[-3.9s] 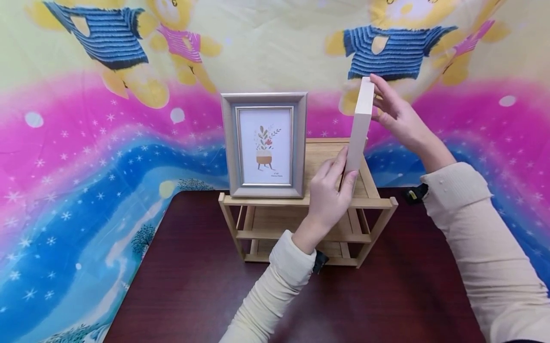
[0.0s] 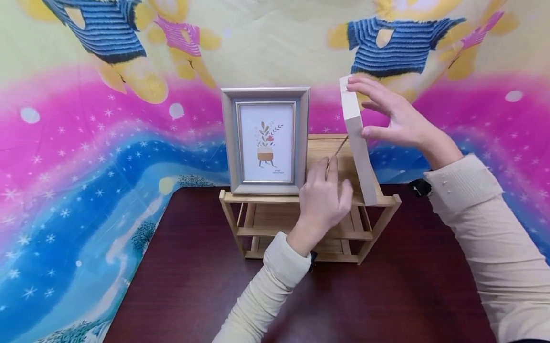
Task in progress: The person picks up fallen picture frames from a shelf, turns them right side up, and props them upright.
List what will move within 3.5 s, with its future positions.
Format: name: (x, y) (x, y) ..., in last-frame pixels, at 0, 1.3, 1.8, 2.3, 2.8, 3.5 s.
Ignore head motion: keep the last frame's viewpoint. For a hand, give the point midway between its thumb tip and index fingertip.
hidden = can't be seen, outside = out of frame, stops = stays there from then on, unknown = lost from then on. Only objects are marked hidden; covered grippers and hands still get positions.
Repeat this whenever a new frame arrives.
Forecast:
left hand: (345, 169) (357, 168) (350, 165) (345, 165) (338, 161) (330, 159)
right hand: (356, 107) (365, 82) (370, 85) (375, 83) (384, 83) (402, 83)

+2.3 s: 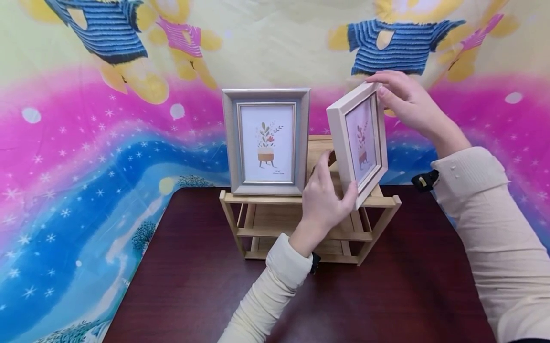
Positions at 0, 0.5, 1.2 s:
left hand: (345, 166) (338, 162) (330, 159)
right hand: (376, 85) (384, 84) (402, 84)

